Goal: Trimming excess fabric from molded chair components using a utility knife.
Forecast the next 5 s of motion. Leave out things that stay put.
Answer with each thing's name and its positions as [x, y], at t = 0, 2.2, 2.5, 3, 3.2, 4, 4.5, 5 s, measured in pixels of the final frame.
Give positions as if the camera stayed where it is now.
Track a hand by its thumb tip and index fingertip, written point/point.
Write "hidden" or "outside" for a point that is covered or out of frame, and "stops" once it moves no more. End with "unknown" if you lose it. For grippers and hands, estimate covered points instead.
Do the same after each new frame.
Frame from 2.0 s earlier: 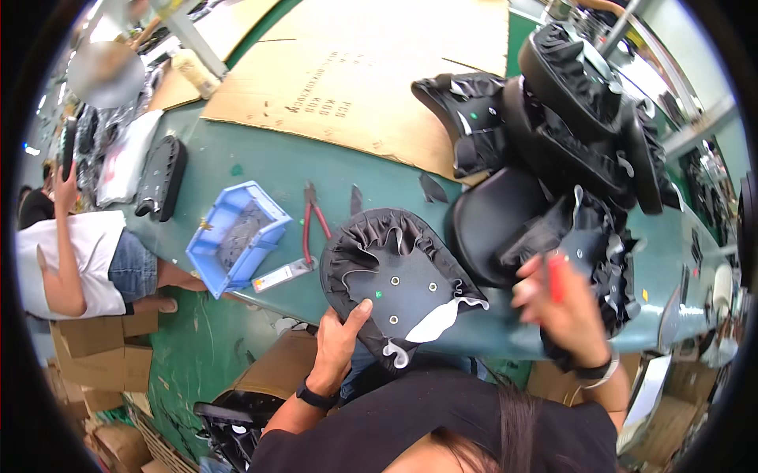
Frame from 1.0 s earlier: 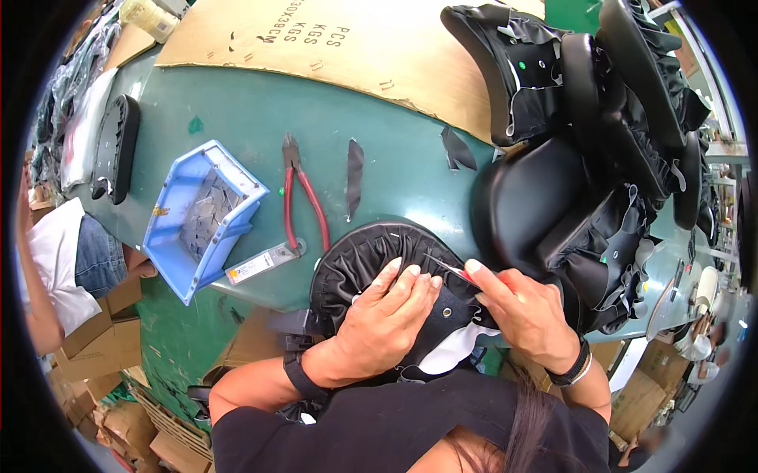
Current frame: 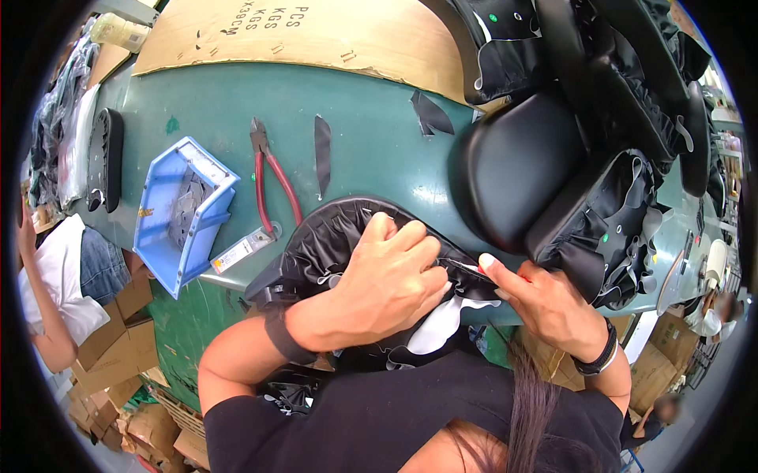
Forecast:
red utility knife: [483, 274] [452, 324] [442, 353] [482, 296] [481, 293] [478, 304] [475, 306] [469, 301]
black padded chair component: [379, 278] [355, 266] [364, 277] [383, 318] [384, 304] [371, 303] [372, 299] [373, 296]
left hand: [436, 288]/[415, 290] [411, 330]/[388, 310] [414, 327]/[369, 307] [363, 318]/[333, 295] [435, 315]/[416, 296] [420, 286]/[393, 292] [428, 283]/[417, 265] [433, 292]/[412, 299]
right hand: [512, 293]/[483, 256] [468, 343]/[448, 310] [449, 376]/[450, 343] [516, 313]/[487, 289] [519, 306]/[487, 282] [474, 323]/[481, 279] [473, 328]/[485, 287] [468, 333]/[479, 285]

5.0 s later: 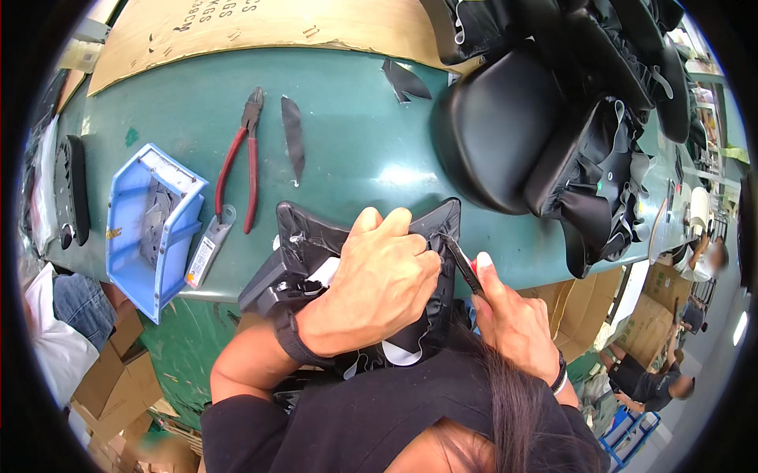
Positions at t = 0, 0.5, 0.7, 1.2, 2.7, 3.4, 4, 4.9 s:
red utility knife: [469, 272] [490, 287] [452, 253] [459, 279] [472, 263] [460, 252] [489, 244] outside
black padded chair component: [370, 284] [362, 276] [359, 277] [364, 271] [382, 298] [376, 286] [395, 285] [111, 13]
black padded chair component: [468, 26] [468, 26] [468, 26] [468, 26] [468, 26] [468, 26] [468, 26] outside
black and white fabric strip: hidden hidden hidden hidden [365, 274] [293, 229] [241, 341] hidden
left hand: [432, 268]/[412, 279] [422, 304]/[401, 311] [426, 337]/[397, 332] [408, 274]/[390, 263] [233, 215]/[279, 218] [163, 210]/[192, 218] [341, 345]/[305, 323] [322, 352]/[316, 339]
right hand: [474, 306]/[478, 254] [484, 306]/[498, 259] [467, 285]/[465, 236] [487, 308]/[471, 267] [501, 288]/[475, 250] [485, 286]/[471, 240] [451, 279]/[495, 217] outside

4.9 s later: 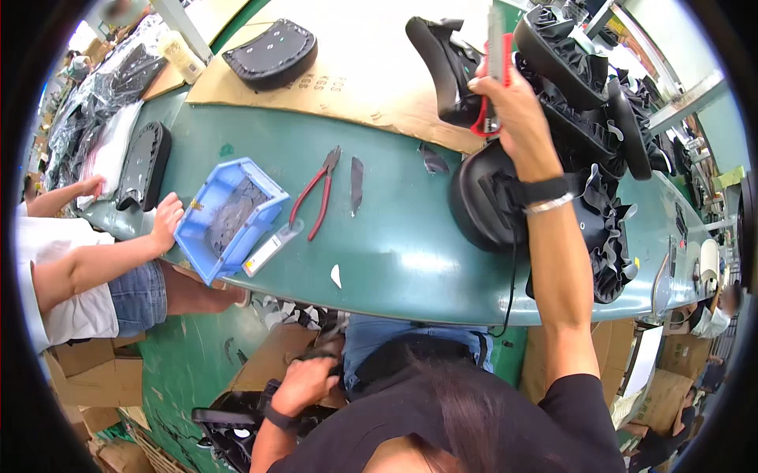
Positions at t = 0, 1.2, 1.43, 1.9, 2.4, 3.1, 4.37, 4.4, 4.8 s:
red utility knife: [496, 69] [465, 273] [503, 319] [480, 300] [483, 276] [460, 290] [448, 333] [450, 339] [470, 315]
black padded chair component: [450, 71] [401, 273] [402, 268] [394, 271] [396, 254] [412, 246] [380, 256] [381, 257] [376, 262]
left hand: [335, 375]/[332, 363] [427, 285]/[423, 283] [428, 288]/[424, 290] [458, 291]/[439, 290] [452, 258]/[437, 260] [442, 191]/[431, 212] [420, 271]/[399, 273] [416, 266]/[396, 270] [389, 257]/[371, 252]
right hand: [473, 80]/[478, 74] [486, 301]/[463, 264] [513, 335]/[492, 305] [506, 325]/[481, 295] [503, 304]/[489, 269] [462, 300]/[463, 274] [458, 352]/[452, 314] [461, 360]/[453, 323] [498, 335]/[473, 309]

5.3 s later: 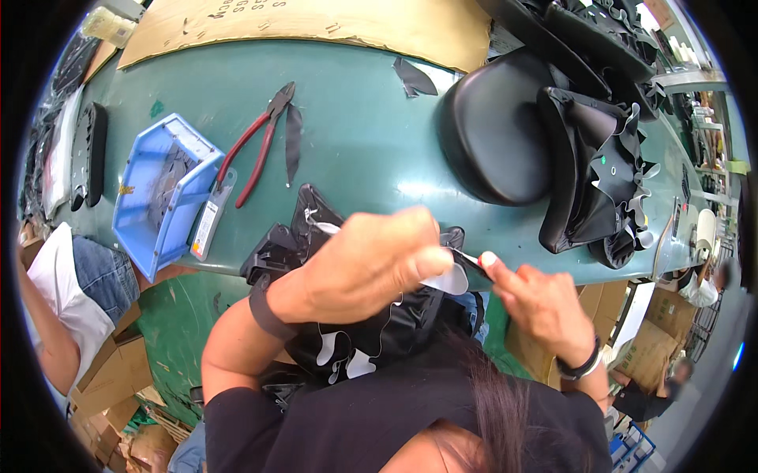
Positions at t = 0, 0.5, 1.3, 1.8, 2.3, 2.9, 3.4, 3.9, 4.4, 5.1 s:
red utility knife: [477, 265] [468, 256] [461, 249] [488, 255] [487, 285] [494, 240] [496, 275] [503, 226] [609, 208] [620, 210]
black padded chair component: [367, 290] [368, 283] [391, 256] [392, 237] [370, 238] [399, 269] [411, 266] [398, 242] outside outside
black padded chair component: [497, 130] [497, 130] [497, 130] [497, 130] [497, 130] [497, 130] [497, 130] [497, 130] [497, 130] [525, 137]
black padded chair component: [592, 168] [592, 168] [592, 168] [592, 168] [592, 168] [592, 168] [592, 168] [592, 168] [592, 168] [606, 137]
black and white fabric strip: hidden hidden hidden hidden [410, 227] [334, 183] [347, 217] [281, 140] [302, 244] hidden
left hand: [444, 263]/[417, 264] [424, 244]/[392, 238] [430, 249]/[396, 244] [442, 244]/[423, 228] [403, 160]/[382, 173] [156, 189]/[203, 184] [250, 157]/[252, 164] [337, 234]/[332, 217] [319, 362]/[332, 350] [504, 128]/[480, 116]
right hand: [505, 291]/[482, 256] [486, 291]/[478, 247] [494, 279]/[469, 237] [514, 284]/[499, 245] [495, 313]/[501, 270] [519, 275]/[494, 237] [495, 310]/[508, 269] [490, 247]/[499, 217] [588, 203]/[609, 192] [617, 204]/[617, 181]

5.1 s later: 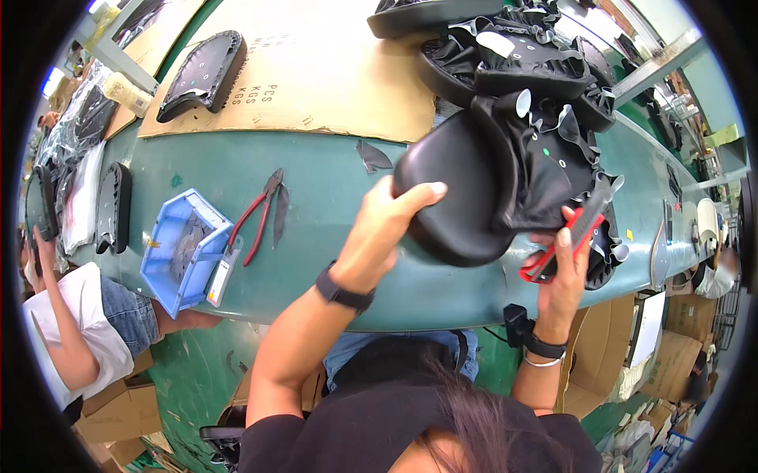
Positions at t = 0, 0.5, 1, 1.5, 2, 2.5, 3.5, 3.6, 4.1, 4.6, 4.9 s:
red utility knife: [574, 231] [466, 267] [469, 253] [437, 254] [461, 318] [444, 288] [459, 306] [456, 284] [462, 269] [452, 277] [461, 334]
black padded chair component: [459, 189] [372, 263] [378, 267] [362, 276] [361, 278] [358, 276] [360, 285] [363, 289] [374, 282] [370, 286] [361, 267]
black padded chair component: [542, 168] [536, 201] stops
black and white fabric strip: hidden hidden hidden hidden hidden hidden hidden hidden [373, 267] [380, 238] [304, 268]
left hand: [435, 186]/[426, 179] [426, 350]/[425, 336] [425, 268]/[441, 217] [401, 277]/[404, 261] [402, 283]/[399, 274] [402, 270]/[409, 266] [423, 262]/[402, 242] [418, 285]/[399, 273] [336, 271]/[313, 277] [372, 219]/[356, 234] [192, 218]/[211, 221]
right hand: [567, 227]/[569, 205] [453, 273]/[459, 255] [447, 281]/[467, 242] [457, 283]/[443, 237] [481, 351]/[459, 310] [475, 323]/[451, 285] [471, 332]/[464, 295] [477, 310]/[462, 274] [487, 298]/[469, 268] [479, 307]/[455, 266] [471, 361]/[466, 320]

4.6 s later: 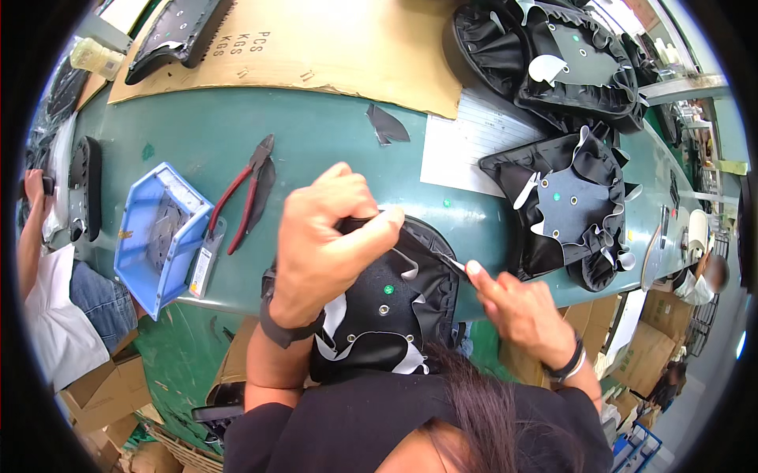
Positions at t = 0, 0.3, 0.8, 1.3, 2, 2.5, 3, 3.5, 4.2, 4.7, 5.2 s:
red utility knife: [462, 271] [466, 330] [457, 279] [469, 280] [455, 270] [433, 284] [446, 298] [452, 291] [450, 260] [495, 279] [579, 65]
black padded chair component: [385, 302] [379, 290] [362, 283] [351, 274] [346, 274] [358, 282] [347, 267] [332, 257] [357, 305] [361, 286] [160, 62]
black and white fabric strip: [397, 242] [306, 288] [311, 265] [308, 272] [396, 316] [401, 282] [367, 308] [377, 301] [382, 315] [293, 313] [253, 131]
left hand: [389, 219]/[366, 234] [151, 240]/[177, 239] [422, 272]/[388, 285] [443, 274]/[423, 267] [446, 246]/[427, 240] [428, 186]/[411, 213] [405, 237]/[390, 222] [405, 278]/[379, 276] [384, 239]/[385, 258] [202, 287]/[207, 273] [216, 188]/[259, 193]
right hand: [487, 304]/[468, 262] [474, 356]/[474, 319] [486, 310]/[464, 275] [497, 310]/[480, 277] [463, 299]/[470, 262] [433, 307]/[439, 269] [471, 316]/[454, 285] [477, 316]/[458, 283] [482, 295]/[464, 257] [473, 296]/[487, 270] [550, 71]/[545, 52]

